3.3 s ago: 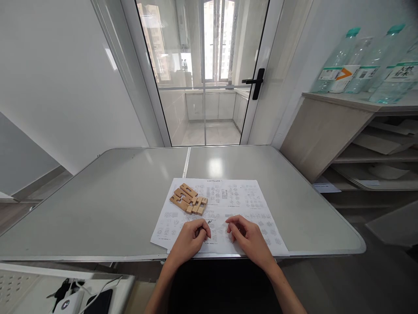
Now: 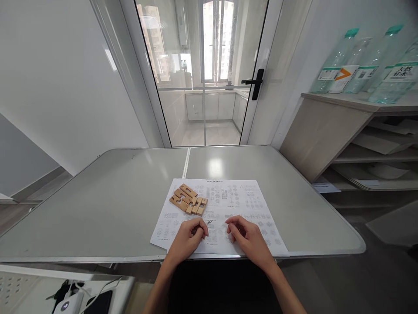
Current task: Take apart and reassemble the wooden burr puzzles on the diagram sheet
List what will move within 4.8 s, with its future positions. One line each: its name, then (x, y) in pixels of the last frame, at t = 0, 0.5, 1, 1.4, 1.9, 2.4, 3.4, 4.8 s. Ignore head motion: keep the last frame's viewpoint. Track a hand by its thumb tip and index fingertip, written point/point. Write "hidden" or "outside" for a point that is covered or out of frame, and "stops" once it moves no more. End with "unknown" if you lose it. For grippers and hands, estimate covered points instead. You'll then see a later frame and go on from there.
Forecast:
brown slotted wooden puzzle slat: (189, 191) (190, 190) (191, 191) (188, 193) (178, 203) (181, 213) (199, 220) (218, 214)
brown wooden slat with central slot: (183, 196) (185, 197) (187, 198) (185, 199) (176, 210) (180, 224) (202, 231) (220, 224)
brown notched wooden slat with black mark: (178, 203) (181, 205) (183, 206) (182, 207) (173, 221) (178, 236) (201, 244) (225, 237)
pale notched wooden block: (191, 206) (191, 206) (191, 206) (191, 206) (191, 206) (191, 206) (198, 206) (204, 199)
pale notched wooden block: (197, 206) (197, 206) (197, 206) (197, 206) (197, 206) (197, 206) (204, 204) (211, 198)
pale notched wooden block: (202, 207) (202, 207) (202, 207) (202, 207) (202, 207) (202, 207) (210, 204) (217, 196)
left hand: (201, 230)/(206, 238) (186, 197)/(191, 196) (186, 193)/(191, 186) (183, 196)/(186, 186) (174, 208)/(175, 196) (177, 222)/(177, 206) (198, 227)/(196, 210) (223, 224)/(213, 205)

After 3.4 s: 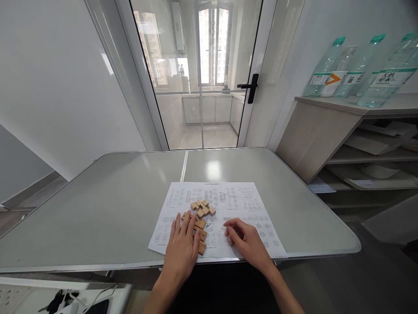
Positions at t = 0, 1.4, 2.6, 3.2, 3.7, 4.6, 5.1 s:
brown slotted wooden puzzle slat: (199, 223) (217, 217) (208, 212) (210, 213) (210, 211) (204, 202) (218, 206)
brown wooden slat with central slot: (201, 235) (219, 227) (215, 225) (215, 225) (214, 222) (219, 213) (219, 213)
brown notched wooden slat with black mark: (201, 248) (225, 241) (216, 238) (216, 238) (215, 234) (219, 226) (226, 227)
pale notched wooden block: (197, 209) (203, 203) (184, 189) (180, 192) stops
pale notched wooden block: (203, 208) (210, 202) hidden (178, 198) stops
pale notched wooden block: (209, 208) (215, 199) (197, 192) (185, 193) stops
left hand: (197, 231)/(195, 214) (222, 227)/(212, 208) (199, 194)/(198, 186) (208, 209)/(211, 200) (212, 212)/(206, 211) (203, 204)/(202, 203) (214, 207)/(216, 206)
right hand: (227, 226)/(224, 230) (227, 225)/(223, 229) (228, 224)/(225, 228) (229, 225)/(225, 229) (221, 239)/(219, 230) (222, 232)/(221, 224) (227, 226)/(228, 230)

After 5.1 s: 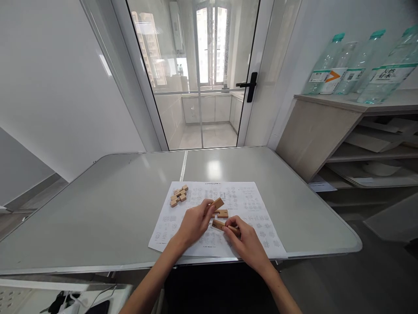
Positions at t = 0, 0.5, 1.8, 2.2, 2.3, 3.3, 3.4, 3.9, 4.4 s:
brown slotted wooden puzzle slat: (216, 206) (217, 210) (220, 213) (224, 215) (226, 217) (223, 217) (223, 217) (225, 218) (226, 220)
brown notched wooden slat with black mark: (225, 228) (228, 222) (231, 226) (233, 228) (234, 229) (224, 220) stops
left hand: (213, 207)/(215, 207) (217, 218)/(221, 212) (221, 224)/(225, 205) (223, 228)/(228, 208) (224, 230)/(229, 209) (223, 229)/(226, 208) (222, 228)/(227, 209) (223, 229)/(230, 211) (224, 229)/(232, 213)
right hand: (225, 226)/(227, 230) (231, 221)/(232, 221) (226, 230)/(227, 220) (226, 229)/(228, 219) (227, 229)/(229, 219) (230, 226)/(232, 226) (230, 226)/(232, 226) (230, 227)/(232, 229) (229, 226)/(233, 230)

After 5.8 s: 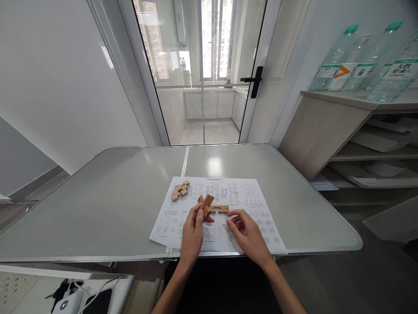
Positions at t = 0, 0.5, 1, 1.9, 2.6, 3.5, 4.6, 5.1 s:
brown slotted wooden puzzle slat: (207, 204) (214, 211) (219, 217) (214, 218) (213, 219) (228, 232) (223, 251) (248, 201)
brown wooden slat with central slot: (219, 209) (223, 211) (221, 212) (225, 213) (222, 222) (235, 232) (237, 247) (250, 202)
brown notched wooden slat with black mark: (204, 209) (212, 213) (216, 215) (214, 217) (215, 220) (228, 231) (230, 251) (250, 202)
left hand: (203, 209)/(206, 204) (219, 221)/(214, 210) (225, 229)/(221, 214) (213, 219)/(217, 215) (211, 219)/(217, 224) (221, 232)/(223, 209) (247, 292)/(230, 223) (216, 233)/(212, 213)
right hand: (228, 219)/(227, 218) (226, 213)/(224, 205) (227, 216)/(225, 214) (235, 219)/(230, 217) (228, 225)/(224, 223) (238, 233)/(233, 231) (235, 241)/(233, 242) (258, 201)/(259, 203)

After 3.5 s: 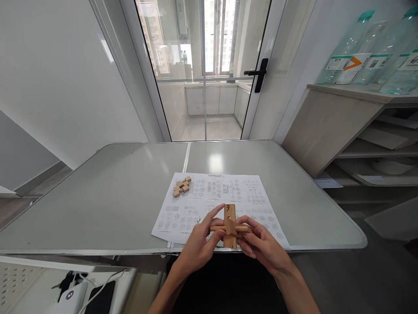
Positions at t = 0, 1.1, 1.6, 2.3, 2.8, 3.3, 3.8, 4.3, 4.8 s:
brown slotted wooden puzzle slat: (230, 228) (225, 247) (251, 198) (263, 180) (260, 178) stops
brown wooden slat with central slot: (238, 229) (240, 243) (253, 198) (263, 180) stops
brown notched wooden slat with black mark: (230, 227) (233, 247) (252, 198) (263, 180) (260, 178) stops
left hand: (223, 228)/(225, 205) (250, 288)/(232, 219) (218, 229)/(214, 208) (213, 223)/(213, 220) stops
right hand: (241, 229)/(235, 227) (237, 238)/(235, 238) (261, 197)/(262, 199) (269, 179)/(267, 182) (261, 178)/(259, 180) (257, 186)/(256, 181) (243, 210)/(241, 213) stops

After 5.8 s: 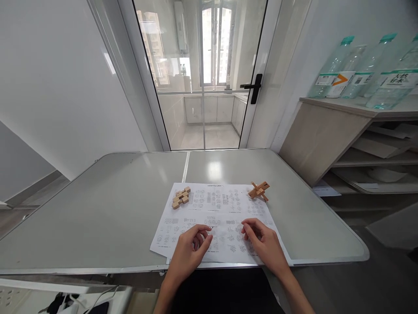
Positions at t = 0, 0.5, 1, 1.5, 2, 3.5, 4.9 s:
pale notched wooden block: (180, 194) (180, 194) (180, 194) (180, 194) (181, 194) (216, 233) (217, 229)
pale notched wooden block: (178, 201) (178, 201) (178, 201) (178, 201) (183, 198) (228, 235) (228, 235)
pale notched wooden block: (185, 195) (185, 195) (185, 195) (185, 195) (186, 195) (228, 240) (234, 222)
left hand: (212, 235)/(212, 232) (212, 235)/(213, 233) (213, 235)/(213, 234) (193, 211)/(193, 205) (185, 203)/(182, 190) (215, 251)/(215, 223) (217, 229)/(216, 230)
right hand: (244, 223)/(241, 227) (244, 223)/(241, 227) (246, 224)/(243, 228) (246, 224)/(242, 228) (246, 225)/(242, 228) (231, 254)/(228, 230) (234, 227)/(238, 212)

